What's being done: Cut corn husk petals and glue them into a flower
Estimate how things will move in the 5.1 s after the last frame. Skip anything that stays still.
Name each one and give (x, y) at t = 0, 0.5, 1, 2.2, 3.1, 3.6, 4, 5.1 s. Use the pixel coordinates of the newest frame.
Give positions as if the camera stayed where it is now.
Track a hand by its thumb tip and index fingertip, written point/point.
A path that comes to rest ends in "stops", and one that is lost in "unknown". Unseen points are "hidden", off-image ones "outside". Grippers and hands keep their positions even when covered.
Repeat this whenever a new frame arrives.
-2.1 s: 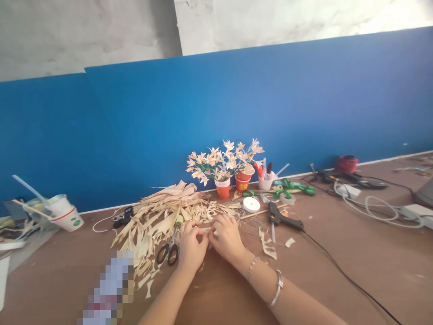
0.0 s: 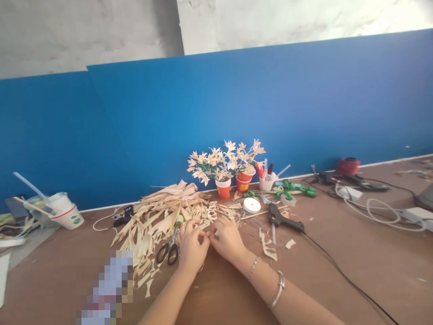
thin corn husk strip: hidden hidden hidden hidden hidden (177, 221) (202, 224) (205, 227)
left hand: (203, 235)/(205, 241) (203, 235)/(205, 238) (195, 232)/(198, 234) (209, 239)/(207, 256) (201, 247)/(202, 261) (177, 235)/(182, 233) (200, 225)/(203, 227) (195, 226)/(200, 230)
right hand: (215, 231)/(214, 234) (212, 232)/(211, 235) (221, 224)/(219, 229) (207, 212)/(208, 220) (170, 233)/(172, 237) unknown

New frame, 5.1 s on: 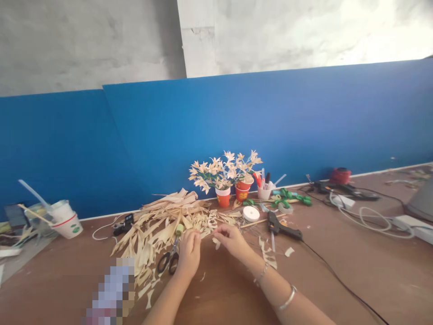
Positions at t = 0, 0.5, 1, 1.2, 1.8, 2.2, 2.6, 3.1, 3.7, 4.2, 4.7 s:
left hand: (196, 234)/(201, 238) (202, 237)/(204, 249) (203, 237)/(204, 246) (206, 243)/(205, 252) (206, 239)/(205, 243) (205, 241)/(209, 241) (205, 241)/(206, 245) (205, 243)/(207, 248) (205, 244)/(207, 245) (205, 247)/(205, 251) (205, 239)/(204, 248)
right hand: (215, 234)/(214, 238) (216, 231)/(215, 236) (209, 245)/(206, 248) (208, 248)/(205, 253) (209, 247)/(203, 249) (207, 238)/(210, 243) (208, 239)/(210, 238) (214, 244)/(209, 246) (209, 240)/(211, 245) (213, 248)/(210, 249) (215, 243)/(209, 241)

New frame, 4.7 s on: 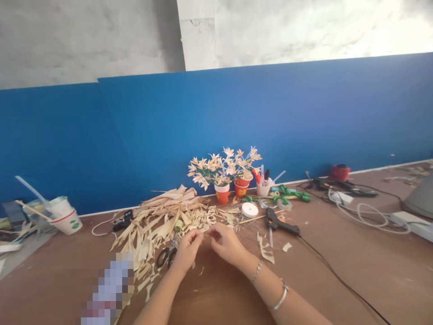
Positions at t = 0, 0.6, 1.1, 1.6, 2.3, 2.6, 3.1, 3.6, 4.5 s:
left hand: (204, 234)/(203, 243) (201, 233)/(201, 242) (199, 233)/(200, 239) (202, 234)/(205, 234) (204, 233)/(207, 230) (207, 234)/(209, 226) (208, 236)/(212, 227) (211, 237)/(209, 233) (211, 238)/(213, 245)
right hand: (214, 239)/(208, 236) (217, 233)/(212, 231) (218, 231)/(213, 230) (215, 236)/(208, 234) (209, 231)/(207, 228) stops

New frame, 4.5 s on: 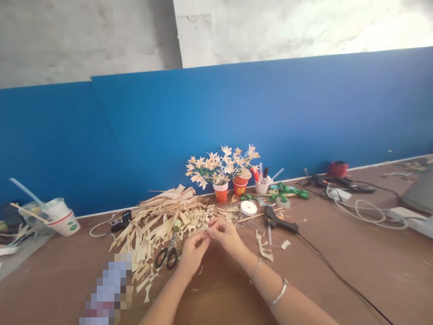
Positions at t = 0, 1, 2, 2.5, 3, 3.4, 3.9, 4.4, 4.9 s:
black hot glue gun: (274, 219) (274, 219) (274, 219) (276, 207) (234, 224) (224, 238) stops
left hand: (210, 237)/(212, 244) (210, 238)/(209, 244) (208, 234)/(208, 239) (206, 233)/(206, 239) (202, 233)/(203, 239) stops
right hand: (207, 230)/(213, 236) (207, 229)/(214, 236) (282, 223)/(278, 216) (272, 212)/(273, 211) (231, 227)/(234, 228) (225, 243)/(223, 245) stops

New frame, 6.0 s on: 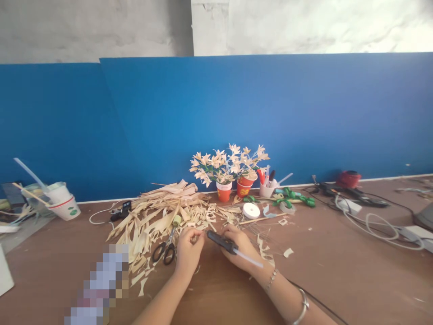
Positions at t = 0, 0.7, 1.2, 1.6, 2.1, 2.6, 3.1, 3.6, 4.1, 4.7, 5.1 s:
black hot glue gun: (223, 243) (227, 238) (260, 223) (271, 223) (285, 223) stops
right hand: (224, 246)/(222, 248) (224, 240)/(223, 243) (264, 233)/(261, 226) unknown

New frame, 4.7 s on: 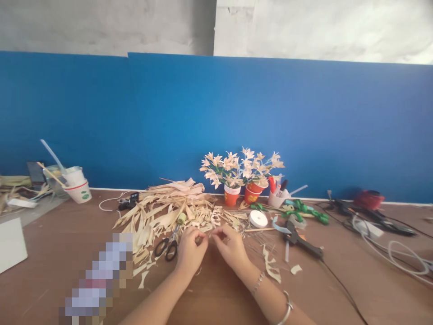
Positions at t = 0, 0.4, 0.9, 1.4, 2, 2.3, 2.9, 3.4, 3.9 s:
left hand: (204, 237)/(205, 242) (205, 237)/(206, 242) (206, 238)/(208, 242) (207, 238)/(208, 242) (207, 238)/(209, 242) (208, 238)/(209, 240) (210, 238)/(213, 234) (210, 238)/(213, 238) (210, 240)/(213, 240)

